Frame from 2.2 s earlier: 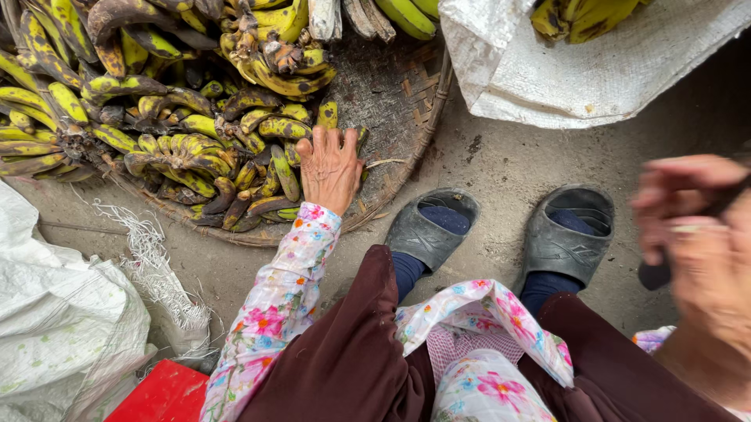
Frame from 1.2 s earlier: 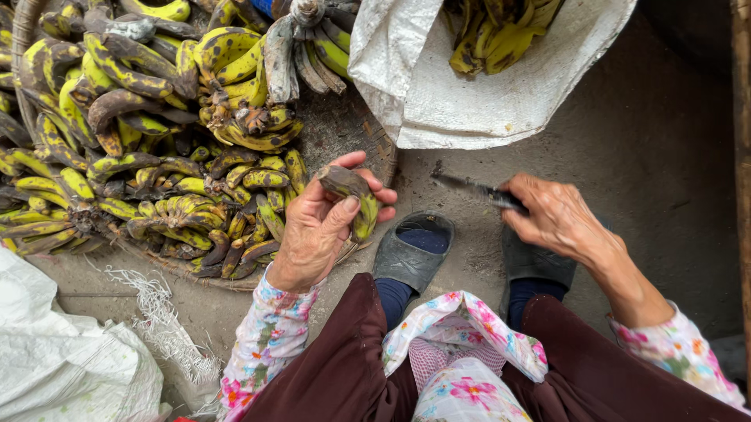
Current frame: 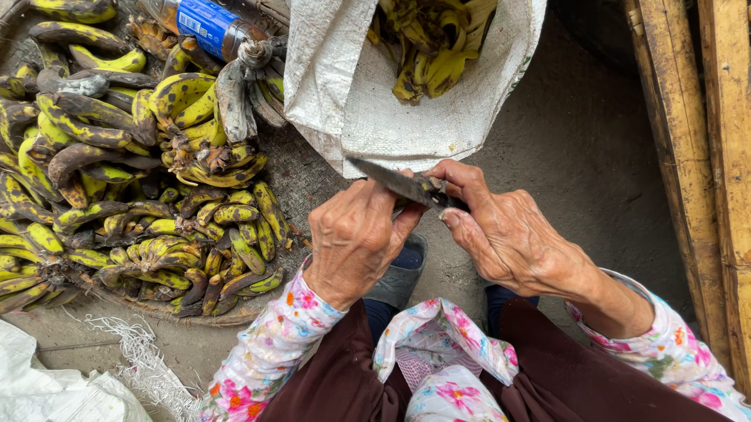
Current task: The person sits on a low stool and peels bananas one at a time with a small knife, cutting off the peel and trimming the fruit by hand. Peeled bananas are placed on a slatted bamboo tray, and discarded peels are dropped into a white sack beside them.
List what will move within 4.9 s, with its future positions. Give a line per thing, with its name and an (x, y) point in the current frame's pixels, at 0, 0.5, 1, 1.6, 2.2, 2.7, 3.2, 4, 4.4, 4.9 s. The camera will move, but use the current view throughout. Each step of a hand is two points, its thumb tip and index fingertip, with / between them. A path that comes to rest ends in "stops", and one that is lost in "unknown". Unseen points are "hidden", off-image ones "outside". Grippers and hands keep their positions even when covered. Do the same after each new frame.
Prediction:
dark-bladed knife: (411, 188) (451, 187) (488, 80) (440, 110) (469, 124) (414, 152) (437, 101) (405, 166) (390, 196) (372, 180)
small blackened yellow-green banana: (399, 202) (393, 217) (291, 162) (396, 171) (393, 168) (385, 143) (396, 160) (341, 148) (346, 150) (377, 174)
left hand: (418, 205)/(405, 178) (435, 232)/(402, 194) (244, 165)/(259, 126) (373, 167)/(375, 129) (382, 170)/(358, 131) (384, 149)/(352, 111) (404, 168)/(380, 92) (287, 109)/(314, 71) (293, 113)/(324, 96) (324, 135)/(353, 132)
right hand: (451, 219)/(440, 180) (487, 204)/(443, 191) (487, 146)/(478, 106) (429, 169)/(426, 174) (477, 175)/(439, 148) (447, 195)/(431, 138) (436, 172)/(433, 113) (458, 198)/(423, 169) (438, 219)/(416, 188) (424, 210)/(417, 182)

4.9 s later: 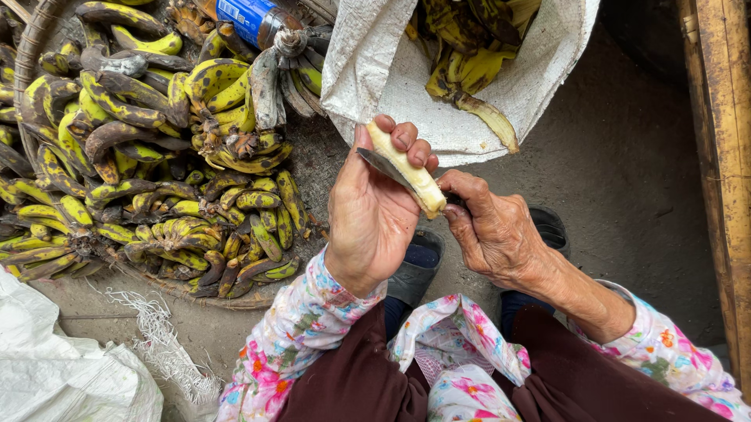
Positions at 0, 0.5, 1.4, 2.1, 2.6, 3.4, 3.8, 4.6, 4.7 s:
dark-bladed knife: (399, 176) (446, 181) outside (663, 281) (600, 196) (600, 199) (568, 162) (449, 152) (444, 151)
brown-spotted yellow banana: (291, 200) (291, 200) (291, 200) (291, 200) (291, 200) (322, 225) (332, 220) (463, 146) (465, 148)
left hand: (357, 127)/(386, 126) (432, 162)/(410, 127) (423, 196)/(448, 172) (345, 174)/(338, 150) (294, 192)/(301, 180) (357, 213)/(339, 188) (351, 205)/(362, 167) (467, 174)/(455, 129) (465, 178)/(452, 133)
right hand: (448, 209)/(445, 180) (464, 199)/(463, 170) outside (656, 237)/(643, 216) (581, 228)/(562, 214) (558, 210)/(562, 180) (554, 221)/(531, 173) (507, 191)/(506, 113) (502, 191)/(500, 121)

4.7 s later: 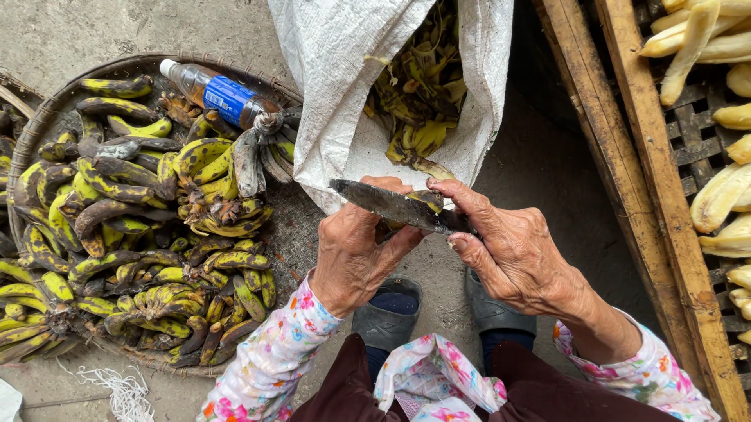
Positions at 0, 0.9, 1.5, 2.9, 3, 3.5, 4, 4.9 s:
dark-bladed knife: (401, 207) (442, 120) (463, 111) (398, 179) (398, 180) (450, 164) (413, 163) (471, 122)
brown-spotted yellow banana: (411, 206) (353, 197) (405, 185) (327, 136) (319, 134) (310, 131) (377, 152) (398, 158)
left hand: (423, 228)/(406, 192) (342, 173)/(360, 151) (420, 204)/(397, 163) (326, 144)/(293, 134) (312, 145)/(281, 136) (291, 141)/(264, 132) (370, 151)/(344, 131) (421, 181)/(384, 122)
right hand: (453, 237)/(443, 180) (465, 176)/(455, 135) (430, 179)/(432, 171) (455, 232)/(430, 188) (455, 233)/(432, 190) (455, 218)/(451, 168) (412, 182)/(412, 155) (447, 173)/(445, 174)

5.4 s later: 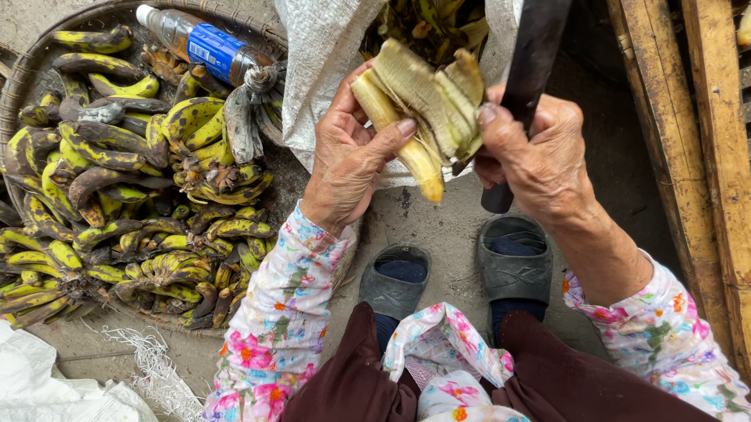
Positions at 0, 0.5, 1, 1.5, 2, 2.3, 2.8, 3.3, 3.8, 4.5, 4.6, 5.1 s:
dark-bladed knife: (530, 64) (418, 84) (431, 210) (410, 212) (406, 199) (407, 183) (382, 159) (584, 170) outside outside outside (585, 210)
brown-spotted yellow banana: (399, 135) (379, 136) (386, 139) (407, 163) (432, 192) (440, 199) (433, 204) (536, 221) outside hidden hidden hidden
left hand: (411, 127)/(390, 61) (333, 87)/(346, 47) (334, 91)/(348, 62) (364, 108)/(384, 87) (391, 136)/(416, 121) (395, 144)/(426, 133) (369, 160)/(413, 154) (555, 200)/(564, 162) outside outside (575, 153)/(644, 74) (243, 248)/(254, 217)
right hand: (487, 111)/(478, 117) (483, 128)/(479, 122) (482, 236)/(471, 214) (467, 230)/(461, 210) (458, 219)/(462, 199) (461, 213)/(465, 191) (461, 217)/(461, 193) (616, 251)/(649, 227) outside outside outside (572, 261)/(581, 244)

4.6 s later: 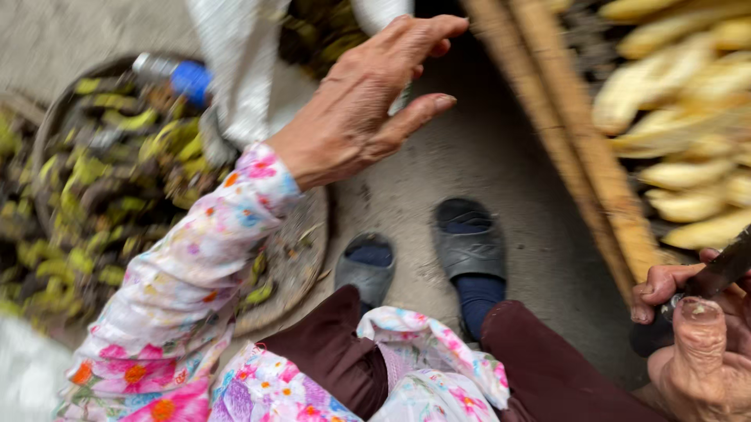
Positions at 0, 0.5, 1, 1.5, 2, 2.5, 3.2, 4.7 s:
dark-bladed knife: (716, 275) (498, 171) (380, 129) (426, 126) (454, 55) (441, 152) (482, 156) (369, 162)
small mottled green banana: hidden hidden (238, 229) (249, 224) (328, 194) (311, 193) (257, 191) (374, 164)
white woven sack of peels: (287, 47) (287, 47) (279, 92) (300, 92) (319, 75) (291, 84) (287, 58) (287, 58)
left hand: (430, 103)/(439, 27) (228, 248)/(236, 219) (237, 238)/(228, 213) (260, 221)/(253, 211) (334, 198)/(317, 185) (327, 195)/(307, 179) (296, 186)/(274, 184) (387, 175)/(394, 157)
right hand: (684, 304)/(710, 261) (494, 219)/(504, 205) (406, 143)/(390, 112) (418, 130)/(424, 128) (425, 110)/(435, 117) (432, 165)/(431, 161) (468, 171)/(480, 154) (415, 186)/(397, 124)

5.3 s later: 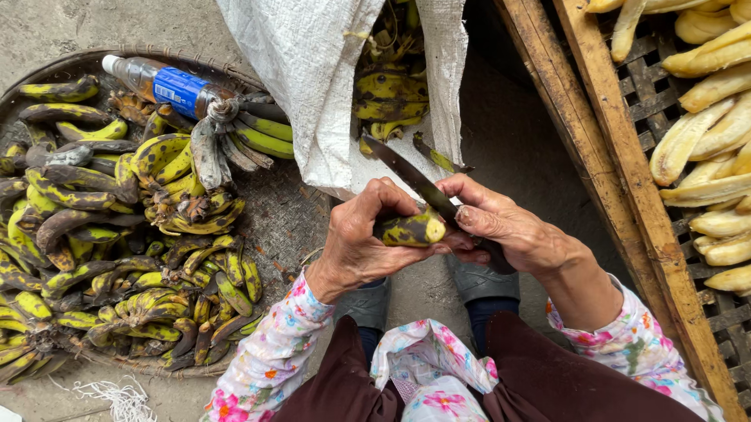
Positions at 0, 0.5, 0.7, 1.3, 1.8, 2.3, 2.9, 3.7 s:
dark-bladed knife: (422, 188) (572, 120) (488, 96) (391, 164) (486, 93) (393, 195) (382, 238) (374, 223)
small mottled green banana: (411, 230) (307, 167) (307, 169) (381, 185) (384, 199) (342, 183) (355, 190) (392, 218)
left hand: (441, 243)/(407, 207) (272, 170)/(297, 145) (278, 172)/(283, 140) (371, 189)/(367, 153) (381, 196)/(375, 159) (311, 156)/(318, 126) (316, 162)/(328, 135) (352, 185)/(370, 167)
right hand: (465, 212)/(432, 202) (560, 183)/(527, 160) (494, 133)/(479, 115) (401, 184)/(405, 174) (442, 156)/(433, 161) (439, 212)/(419, 187) (429, 254)/(418, 230) (422, 240)/(415, 217)

